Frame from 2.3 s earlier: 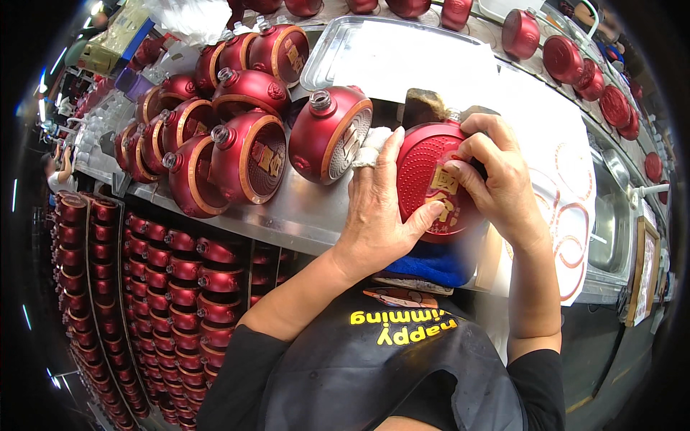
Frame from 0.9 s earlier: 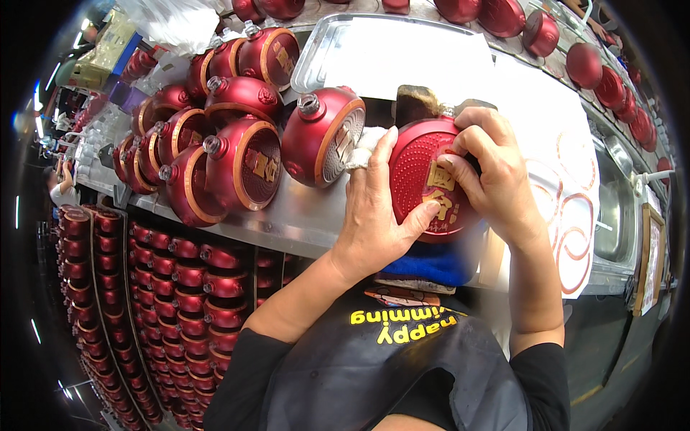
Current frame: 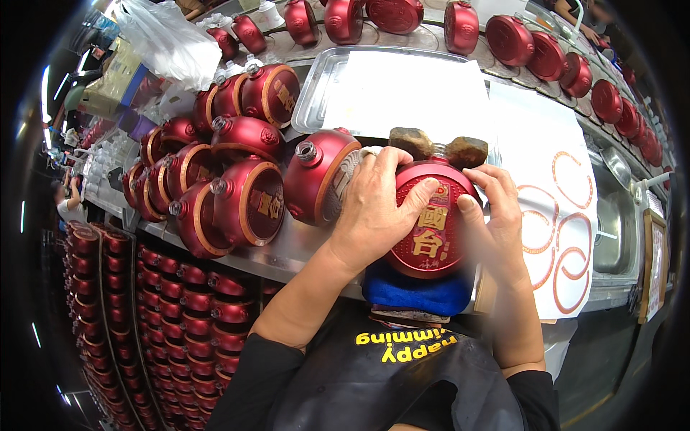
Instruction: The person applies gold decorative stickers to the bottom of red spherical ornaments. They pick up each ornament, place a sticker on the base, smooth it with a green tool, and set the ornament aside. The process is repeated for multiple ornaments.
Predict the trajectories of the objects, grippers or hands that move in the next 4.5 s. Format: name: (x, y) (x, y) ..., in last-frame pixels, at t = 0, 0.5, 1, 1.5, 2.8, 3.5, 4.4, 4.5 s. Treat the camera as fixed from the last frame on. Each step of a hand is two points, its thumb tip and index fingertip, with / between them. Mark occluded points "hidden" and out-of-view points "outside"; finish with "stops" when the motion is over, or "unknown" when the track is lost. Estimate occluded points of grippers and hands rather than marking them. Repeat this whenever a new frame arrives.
red round bottle with gold characters: (429, 219) (430, 218) (427, 217) (426, 220) (431, 213) (431, 214) (408, 221) (407, 221)
green scraper card: hidden hidden hidden (441, 182) (447, 260) (473, 157) (470, 247) (470, 247)
left hand: (436, 185)/(406, 162) (435, 187)/(405, 159) (430, 177)/(406, 162) (400, 193)/(390, 151) (417, 274)/(366, 200) (417, 271)/(366, 201) (394, 276)/(345, 209) (391, 276)/(343, 210)
right hand: (456, 198)/(470, 175) (480, 201)/(480, 165) (452, 227)/(445, 192) (458, 179)/(452, 154) (460, 282)/(452, 277) (447, 173)/(442, 160) (592, 192)/(592, 205) (598, 189)/(593, 202)

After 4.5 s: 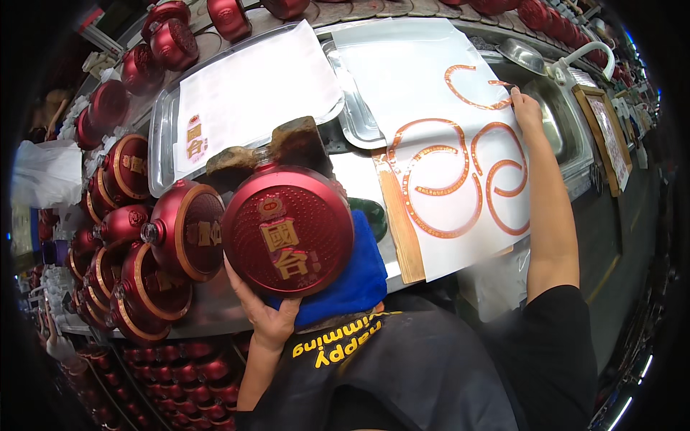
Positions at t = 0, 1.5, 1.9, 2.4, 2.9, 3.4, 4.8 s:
red round bottle with gold characters: (287, 231) (264, 243) (264, 243) (285, 236) (285, 235) (277, 239) (280, 240)
gold ring-shaped sticker: (478, 88) (393, 208) (288, 262) (227, 209) (227, 207) (206, 217) (223, 203)
left hand: (301, 289)/(226, 250) (415, 202)/(393, 149) (308, 211)/(287, 215) (242, 191)/(235, 206) (240, 198)/(232, 214) (233, 227)/(221, 202) (281, 227)/(252, 181)
right hand: (509, 87)/(509, 101) (431, 149)/(424, 140) (354, 205)/(357, 194) (306, 161)/(323, 155) (345, 192)/(304, 171) (322, 198)/(297, 161) (317, 211)/(298, 175)

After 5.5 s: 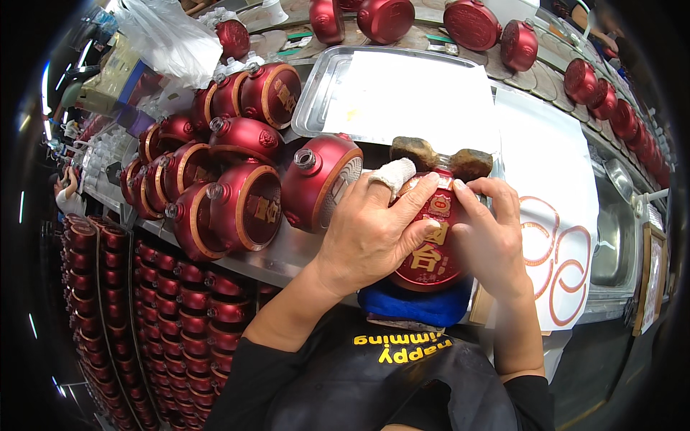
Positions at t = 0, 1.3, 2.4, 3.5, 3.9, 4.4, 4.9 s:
red round bottle with gold characters: (429, 233) (429, 234) (414, 231) (414, 234) (409, 235) (410, 234) (417, 233)
gold ring-shaped sticker: (443, 182) (444, 182) (410, 189) (408, 193) (403, 200) (400, 204) (414, 190)
left hand: (432, 224)/(433, 176) (437, 221)/(435, 173) (402, 250)/(380, 195) (406, 254)/(393, 203) (399, 247)/(378, 205) (390, 258)/(374, 256) (395, 197)/(401, 183)
right hand: (453, 223)/(458, 186) (451, 223)/(456, 185) (444, 222)/(441, 180) (439, 224)/(426, 182) (434, 227)/(416, 187) (438, 224)/(418, 185) (440, 222)/(425, 179)

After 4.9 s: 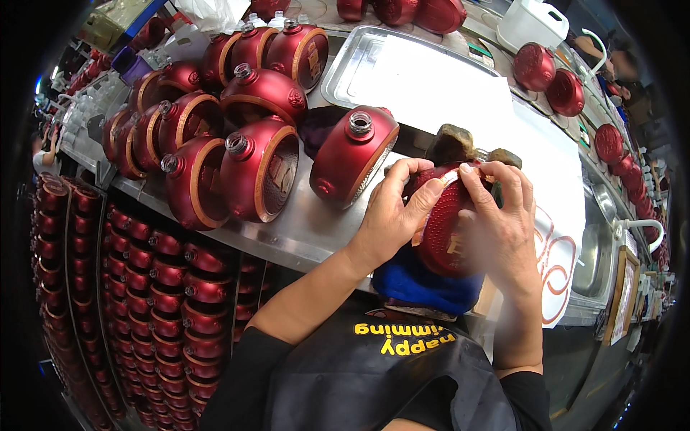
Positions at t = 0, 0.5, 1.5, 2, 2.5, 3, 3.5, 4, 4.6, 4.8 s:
green scraper card: hidden hidden hidden hidden hidden hidden (526, 225) (456, 251) (455, 247) (454, 244)
gold ring-shaped sticker: (448, 178) (451, 176) (438, 186) (436, 187) (441, 182) (449, 177) (445, 178) stops
left hand: (433, 181)/(432, 169) (438, 176)/(433, 172) (429, 210)/(424, 166) (429, 233)/(418, 164) (424, 203)/(424, 165) (437, 187)/(434, 167) (428, 218)/(413, 165) (412, 252)/(413, 229) stops
right hand: (465, 213)/(464, 169) (465, 214)/(465, 168) (466, 213)/(463, 172) (467, 209)/(465, 171) (466, 211)/(466, 172) (464, 210)/(466, 171) (506, 222)/(516, 185) (466, 251)/(463, 227) (460, 249)/(457, 223) (461, 246)/(458, 221)

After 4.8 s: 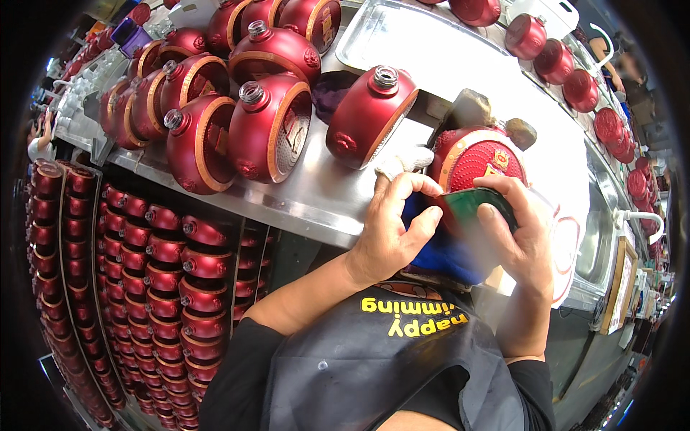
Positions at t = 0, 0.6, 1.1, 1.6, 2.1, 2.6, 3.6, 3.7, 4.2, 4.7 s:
green scraper card: (475, 208) (475, 205) (475, 204) (501, 213) (501, 218) (505, 224) (544, 273) (558, 275) (555, 296) (556, 275)
left hand: (433, 213)/(433, 190) (434, 211)/(434, 191) (431, 210)/(433, 191) (429, 223)/(443, 205) (442, 201)/(424, 154) (410, 197)/(413, 169) (459, 232)/(485, 201) (525, 218)/(556, 202) (526, 139)/(526, 132) (566, 144)/(572, 138)
right hand: (483, 210)/(479, 185) (482, 205)/(478, 180) (483, 204)/(479, 179) (508, 206)/(508, 181) (505, 215)/(506, 190) (511, 222)/(514, 198) (556, 263)/(560, 246) (570, 267)/(575, 251) (561, 294)/(566, 284) (566, 274)/(571, 259)

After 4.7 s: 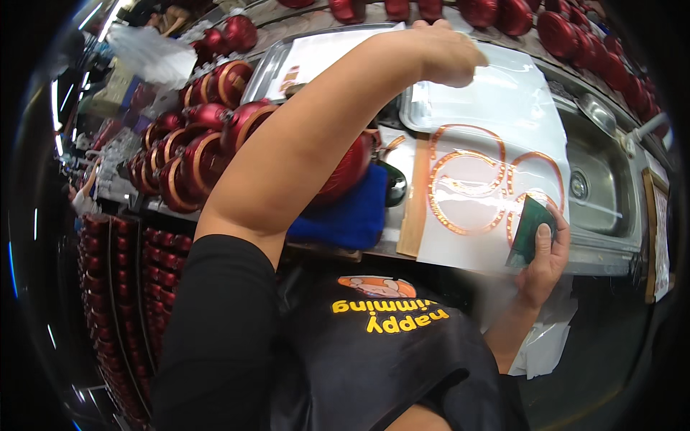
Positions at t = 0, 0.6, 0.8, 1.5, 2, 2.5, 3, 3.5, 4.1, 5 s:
gold ring-shaped sticker: (313, 116) (313, 116) (313, 116) (355, 118) (358, 123) (351, 121) (363, 130) (361, 132) (360, 127) (339, 116)
left hand: (457, 69)/(478, 61) (296, 205)/(288, 164) (303, 208)/(291, 166) (330, 150)/(330, 99) (331, 144)/(334, 107) (325, 143)/(329, 105) (339, 163)/(350, 113) (339, 157)/(345, 115) (341, 155)/(347, 112) (330, 214)/(340, 184)
right hand: (542, 226)/(546, 205) (423, 182)/(411, 146) (408, 171)/(403, 134) (392, 158)/(398, 149) (374, 177)/(389, 153) (368, 160)/(367, 127) (374, 156)/(382, 126) (373, 183)/(372, 144) (367, 176)/(369, 138) (377, 189)/(381, 147)

